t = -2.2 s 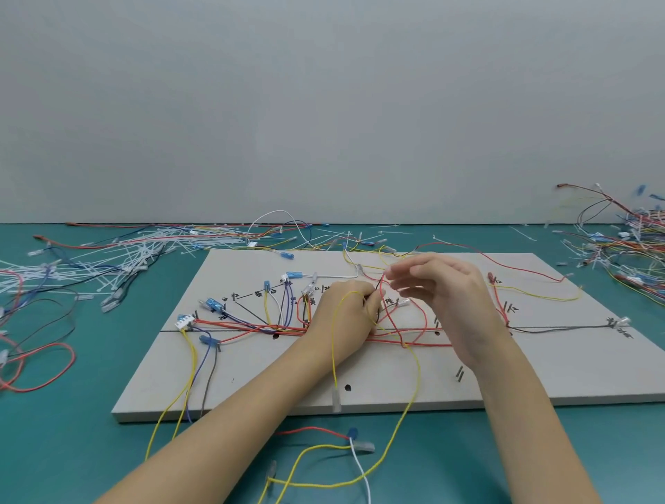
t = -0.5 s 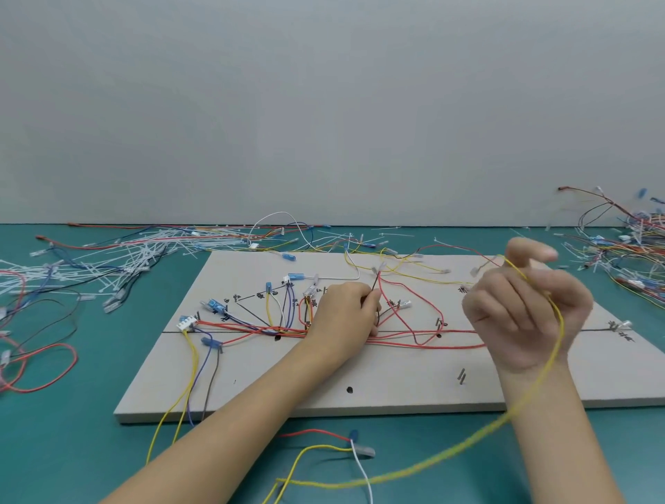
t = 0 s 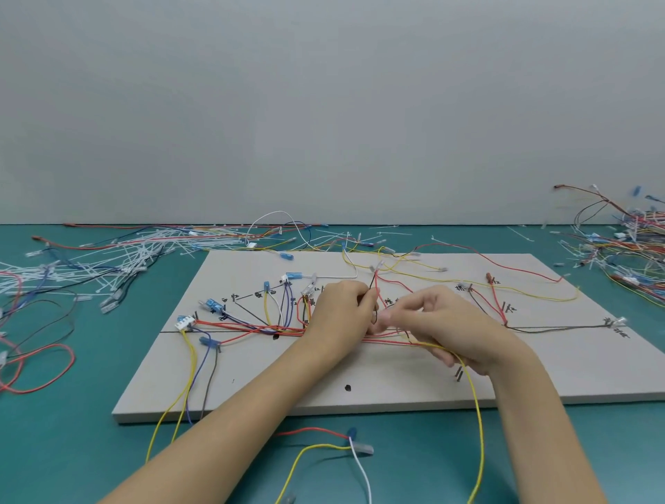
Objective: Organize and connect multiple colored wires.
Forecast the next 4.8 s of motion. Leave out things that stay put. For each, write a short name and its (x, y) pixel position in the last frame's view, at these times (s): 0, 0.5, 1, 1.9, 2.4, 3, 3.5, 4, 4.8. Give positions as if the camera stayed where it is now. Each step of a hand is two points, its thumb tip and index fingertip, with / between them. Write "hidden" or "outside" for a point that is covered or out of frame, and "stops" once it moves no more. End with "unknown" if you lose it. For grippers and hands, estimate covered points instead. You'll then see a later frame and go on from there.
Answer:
long yellow wire with clear terminal: (477, 407) (488, 410) (609, 436) stops
red wire with clear terminals: (395, 284) (411, 336) (397, 310) (386, 292) (370, 308) (372, 313) (365, 314) (350, 328) (357, 355)
black wire with clear terminal: (372, 282) (369, 281) (370, 282) (363, 308) (360, 305) (361, 306) (352, 300) (347, 302) (347, 307)
left hand: (373, 286)/(370, 314) (373, 284)/(373, 311) (375, 285)/(373, 311) (369, 287)/(362, 285) (366, 279)/(357, 272) (365, 285)/(365, 273) (332, 276)/(347, 272) (327, 282)/(336, 277) (308, 281)/(332, 287)
right hand: (377, 314)/(376, 328) (417, 301)/(401, 303) (393, 316)/(390, 316) (388, 291)/(380, 303) (376, 307)/(361, 316) (374, 313)/(363, 324) (370, 314)/(362, 326) (356, 329)/(346, 334) (364, 353)/(358, 360)

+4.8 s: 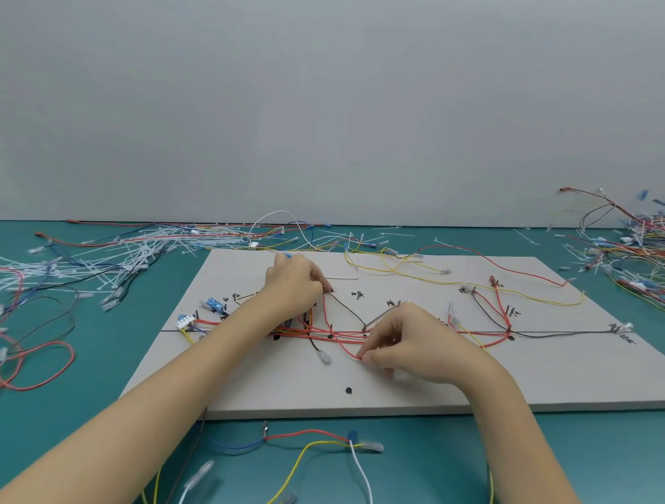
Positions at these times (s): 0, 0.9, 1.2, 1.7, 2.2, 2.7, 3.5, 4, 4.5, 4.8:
red wire with clear terminals: (357, 357) (396, 333) (388, 327) (407, 333) (422, 324) (433, 334) (459, 334) stops
left hand: (309, 281)/(333, 288) (365, 333)/(374, 312) (348, 332)/(350, 329) (376, 329)/(379, 332) (406, 327)/(405, 330) (422, 329)/(417, 331) (432, 332)/(434, 334) stops
right hand: (366, 355)/(359, 363) (415, 330)/(419, 338) (412, 324)/(417, 332) (458, 327)/(444, 329) (454, 298)/(433, 293) (442, 284)/(429, 280) (495, 322)/(505, 306) (524, 313)/(512, 326) (515, 305)/(511, 307) (510, 303)/(515, 300)

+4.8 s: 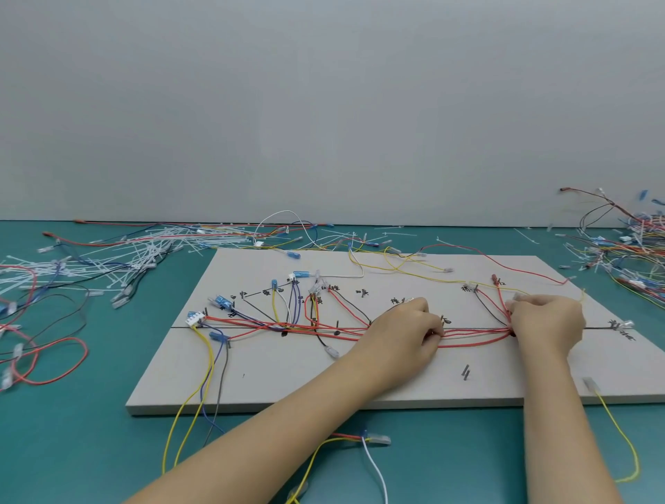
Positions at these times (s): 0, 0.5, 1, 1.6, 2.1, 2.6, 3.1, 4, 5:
red wire with clear terminals: (462, 336) (460, 333) (462, 332) (463, 330) (431, 329) (410, 330) stops
joined blue, red and white wire: (345, 435) (345, 435) (345, 435) (345, 435) (345, 435) (345, 435) (321, 426) (372, 342) (381, 261)
left hand: (435, 327)/(441, 329) (435, 326)/(439, 327) (443, 329)/(440, 329) (439, 331)/(440, 330) (335, 299)/(352, 309) (208, 324)/(243, 330) (214, 343)/(236, 337) (322, 291)/(321, 309) (301, 366)/(318, 323)
right hand: (512, 301)/(517, 298) (511, 301)/(516, 296) (508, 298)/(515, 296) (520, 306)/(509, 304) (510, 301)/(514, 298) (494, 284)/(488, 278) (460, 280)/(448, 276) (333, 327)/(330, 336) (426, 262)/(411, 249)

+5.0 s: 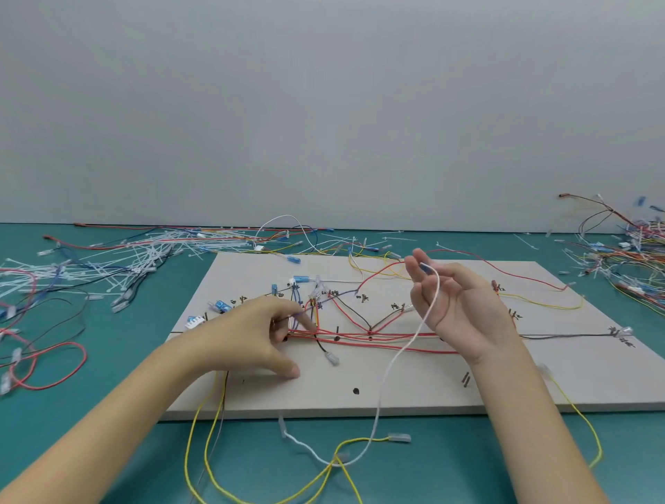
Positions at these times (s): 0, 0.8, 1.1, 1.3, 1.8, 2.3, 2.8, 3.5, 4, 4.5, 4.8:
joined blue, red and white wire: (382, 268) (372, 295) (351, 283) (338, 306) (381, 287) (391, 305) (390, 321) (394, 304) (393, 293) (389, 290) (372, 273)
left hand: (301, 372)/(318, 329) (349, 310)/(368, 344) (305, 265)/(340, 274) (298, 260)/(333, 268) (299, 294)/(307, 316) (307, 323)/(317, 321) (311, 332)/(335, 327) (334, 337)/(349, 327) (303, 326)/(305, 325) (301, 330)/(294, 325) (307, 322)/(304, 324)
right hand: (427, 268)/(411, 255) (400, 268)/(392, 263) (354, 287)/(341, 279) (331, 316)/(327, 305) (408, 264)/(405, 278) (406, 283)/(411, 292) (402, 308)/(416, 304) (421, 282)/(414, 281) (424, 278)/(419, 276) (421, 275)/(416, 271) (406, 256)/(399, 252)

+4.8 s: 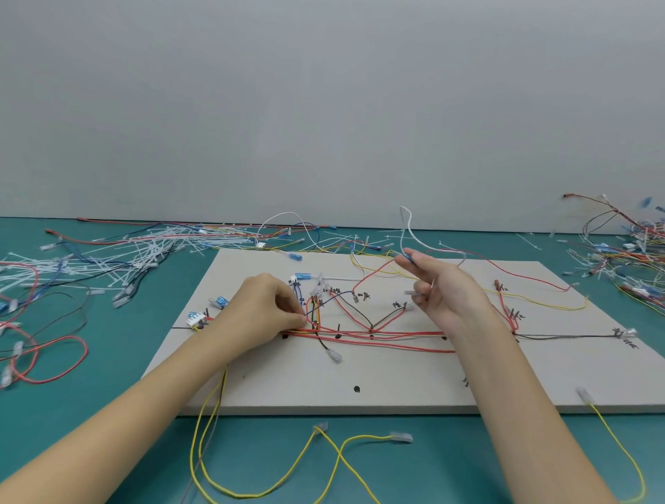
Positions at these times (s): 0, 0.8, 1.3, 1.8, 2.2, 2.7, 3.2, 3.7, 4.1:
joined blue, red and white wire: (374, 271) (353, 264) (353, 262) (375, 266) (375, 268) (361, 270) (351, 270) stops
left hand: (308, 320)/(305, 321) (316, 281)/(325, 274) (325, 280)/(323, 276) (301, 327)/(305, 325) (308, 324)/(306, 320) (311, 298)/(307, 300) (315, 292)/(318, 288) (315, 290)/(324, 287) (340, 289)/(329, 295)
right hand: (409, 254)/(401, 251) (387, 267)/(380, 260) (387, 261)/(379, 252) (409, 259)/(403, 250) (412, 261)/(405, 251) (398, 261)/(390, 254) (382, 266)/(372, 258) stops

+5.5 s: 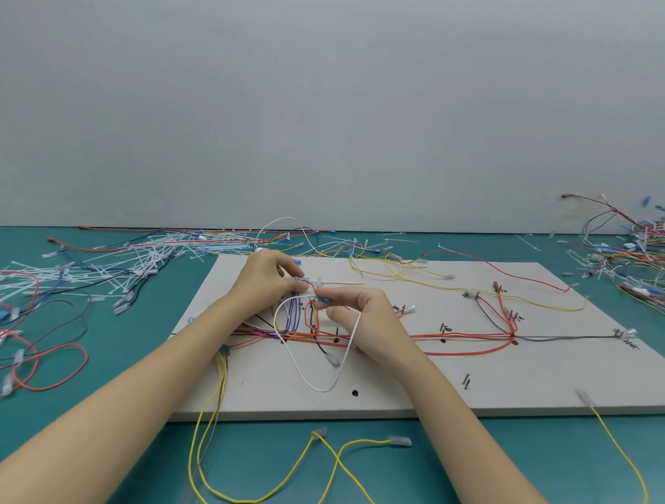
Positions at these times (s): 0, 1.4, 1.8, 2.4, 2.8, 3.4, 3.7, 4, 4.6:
joined blue, red and white wire: (312, 294) (305, 299) (302, 302) (279, 287) (278, 287) (251, 324) (252, 325) (278, 290) (265, 293)
left hand: (308, 287)/(304, 279) (296, 291)/(301, 288) (303, 289)/(299, 292) (296, 279)/(297, 276) (294, 280)/(297, 281) (279, 279)/(289, 287) (282, 282)/(293, 284) (273, 285)/(291, 284) (260, 294)/(266, 293)
right hand: (335, 309)/(316, 290) (319, 319)/(307, 298) (321, 319)/(303, 300) (312, 320)/(293, 313) (314, 321)/(292, 319) (332, 308)/(312, 306) stops

